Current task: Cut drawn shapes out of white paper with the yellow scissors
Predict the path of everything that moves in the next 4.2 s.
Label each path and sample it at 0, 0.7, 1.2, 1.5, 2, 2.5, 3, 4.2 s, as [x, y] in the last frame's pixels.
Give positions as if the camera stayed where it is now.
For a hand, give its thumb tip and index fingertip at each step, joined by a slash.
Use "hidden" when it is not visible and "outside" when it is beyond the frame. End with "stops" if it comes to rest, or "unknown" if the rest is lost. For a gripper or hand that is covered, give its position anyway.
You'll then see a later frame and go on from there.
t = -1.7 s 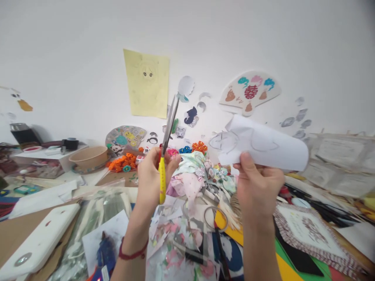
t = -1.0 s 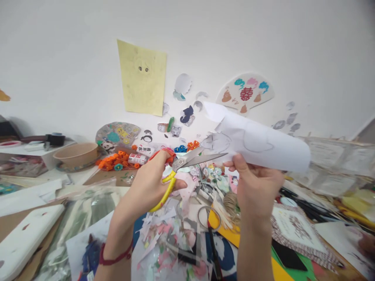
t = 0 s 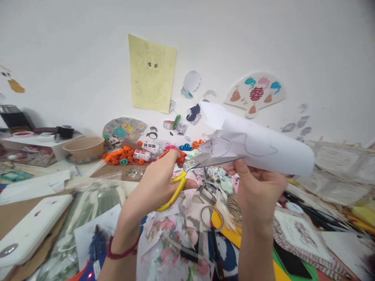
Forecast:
scissors with yellow and red handles: [190, 165] [191, 164] [192, 163] [193, 164] [196, 163] [197, 163] [196, 162] [203, 173]
white paper with drawn shapes: [257, 146] [256, 145] [256, 145] [259, 146] [264, 145] [264, 144] [263, 144] [269, 147]
left hand: [192, 179]/[182, 166] [190, 177]/[183, 167] [192, 175]/[183, 165] [193, 175]/[182, 166] [195, 174]/[183, 170] [195, 172]/[183, 169] [194, 172]/[184, 168] [198, 187]/[188, 176]
right hand: [232, 158]/[236, 164] [232, 156]/[235, 161] [229, 158]/[236, 164] [232, 158]/[238, 163] [237, 156]/[240, 161] [237, 156]/[241, 160] [238, 155]/[239, 162] [255, 165]/[263, 178]

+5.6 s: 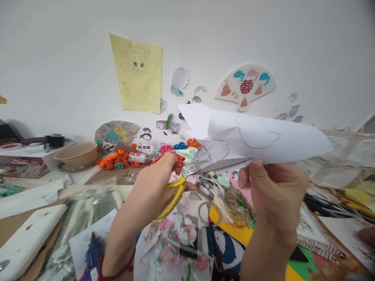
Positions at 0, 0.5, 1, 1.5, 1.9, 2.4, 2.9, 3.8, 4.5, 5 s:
scissors with yellow and red handles: [191, 169] [189, 165] [194, 164] [202, 160] [201, 158] [200, 157] [198, 159] [196, 162] [195, 163] [187, 163]
white paper with drawn shapes: [251, 139] [263, 139] [265, 138] [263, 142] [268, 140] [269, 140] [269, 141] [271, 139] [261, 135] [267, 136]
left hand: [191, 180]/[176, 173] [191, 182]/[178, 166] [194, 180]/[184, 168] [209, 169]/[196, 160] [208, 166]/[193, 170] [205, 165]/[190, 169] [205, 164]/[192, 168] [202, 165]/[185, 170] [199, 166]/[185, 169] [191, 170]/[177, 166]
right hand: [246, 160]/[247, 169] [249, 153]/[251, 156] [241, 150]/[244, 149] [236, 150]/[244, 144] [231, 149]/[234, 150] [229, 149]/[229, 152] [228, 150]/[225, 154] [234, 149]/[236, 151] [244, 150]/[251, 144] [248, 146]/[251, 146]

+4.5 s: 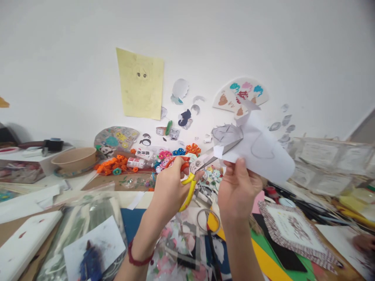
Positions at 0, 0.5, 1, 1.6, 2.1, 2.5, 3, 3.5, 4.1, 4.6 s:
scissors with yellow and red handles: [195, 169] [186, 169] [167, 160] [161, 157] [163, 160] [182, 164] [187, 164] stops
white paper with drawn shapes: [255, 144] [260, 145] [254, 146] [230, 148] [250, 149] [258, 153] [242, 154] stops
left hand: [198, 172]/[185, 175] [190, 176]/[177, 172] [181, 170]/[167, 172] [183, 160]/[166, 170] [167, 169]/[162, 168] [182, 176]/[177, 169] [185, 176]/[180, 167] [188, 175]/[181, 165] stops
right hand: [240, 157]/[246, 152] [243, 154]/[246, 154] [236, 154]/[240, 152] [217, 156]/[221, 156] [233, 156]/[252, 148] [228, 156]/[234, 156] [215, 160]/[219, 158] [217, 158]/[223, 156] [217, 158]/[221, 156] [216, 160]/[214, 161]

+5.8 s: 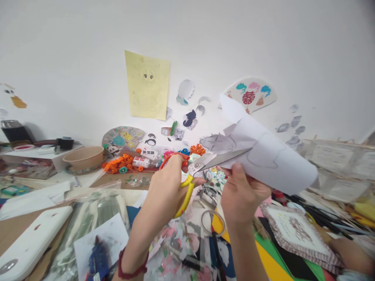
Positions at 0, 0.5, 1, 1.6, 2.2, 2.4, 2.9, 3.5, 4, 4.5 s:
white paper with drawn shapes: [258, 153] [260, 153] [263, 153] [262, 153] [251, 148] [249, 150] [249, 150] [251, 149] stops
left hand: [194, 174]/[184, 172] [193, 177]/[185, 173] [192, 177]/[185, 171] [195, 173]/[186, 171] [188, 180]/[184, 165] [191, 178]/[185, 166] [194, 178]/[184, 171] [192, 179]/[183, 176] stops
right hand: [234, 161]/[240, 166] [238, 161]/[242, 164] [240, 160]/[244, 164] [239, 160]/[246, 164] [233, 161]/[250, 150] [229, 161]/[245, 153] [233, 162]/[242, 158] [234, 163]/[243, 159] [234, 163]/[248, 153] [234, 163]/[259, 145]

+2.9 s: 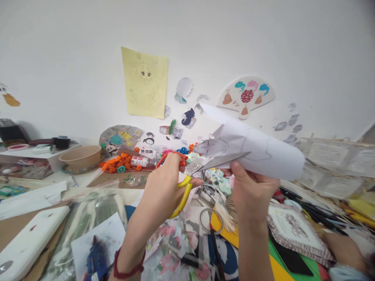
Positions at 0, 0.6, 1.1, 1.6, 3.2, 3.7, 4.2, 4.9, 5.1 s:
scissors with yellow and red handles: [195, 165] [196, 167] [196, 167] [195, 166] [200, 165] [173, 157] [175, 161] [184, 176] [184, 176]
white paper with drawn shapes: [247, 148] [250, 147] [251, 147] [251, 147] [250, 150] [213, 168] [202, 171] [225, 196] [226, 183]
left hand: [192, 176]/[182, 169] [191, 178]/[181, 175] [194, 176]/[182, 175] [192, 176]/[182, 177] [197, 172]/[186, 177] [172, 165]/[164, 170] [172, 168]/[165, 174] [178, 183]/[168, 178] [180, 183]/[170, 176]
right hand: [232, 160]/[240, 156] [233, 161]/[241, 157] [232, 162]/[246, 151] [232, 162]/[257, 144] [227, 158]/[237, 152] unknown

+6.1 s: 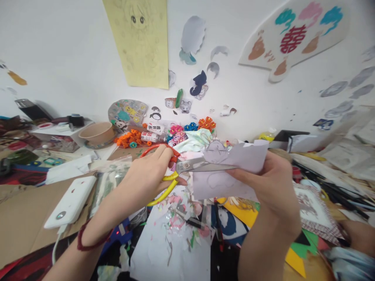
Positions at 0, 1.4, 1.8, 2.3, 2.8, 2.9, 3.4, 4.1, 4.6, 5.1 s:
scissors with yellow and red handles: [185, 166] [185, 166] [185, 166] [187, 171] [188, 184] [188, 185] [188, 186] [184, 183] stops
white paper with drawn shapes: [227, 169] [227, 169] [226, 169] [232, 176] [240, 191] [241, 194] [241, 194] [236, 196] [233, 199] [234, 200]
left hand: [179, 173]/[170, 166] [184, 176]/[168, 170] [187, 176]/[168, 171] [183, 177]/[169, 171] [180, 192]/[166, 182] [180, 195]/[166, 183] [176, 199]/[165, 185] [175, 193]/[164, 185] [175, 197]/[164, 184] [175, 193]/[166, 183]
right hand: [226, 167]/[232, 156] [225, 166]/[233, 155] [225, 164]/[233, 152] [239, 160]/[245, 154] [237, 168]/[247, 166] [237, 168]/[248, 167] [236, 169]/[246, 168] [235, 171]/[244, 166] [233, 172]/[244, 175] [237, 169]/[249, 174]

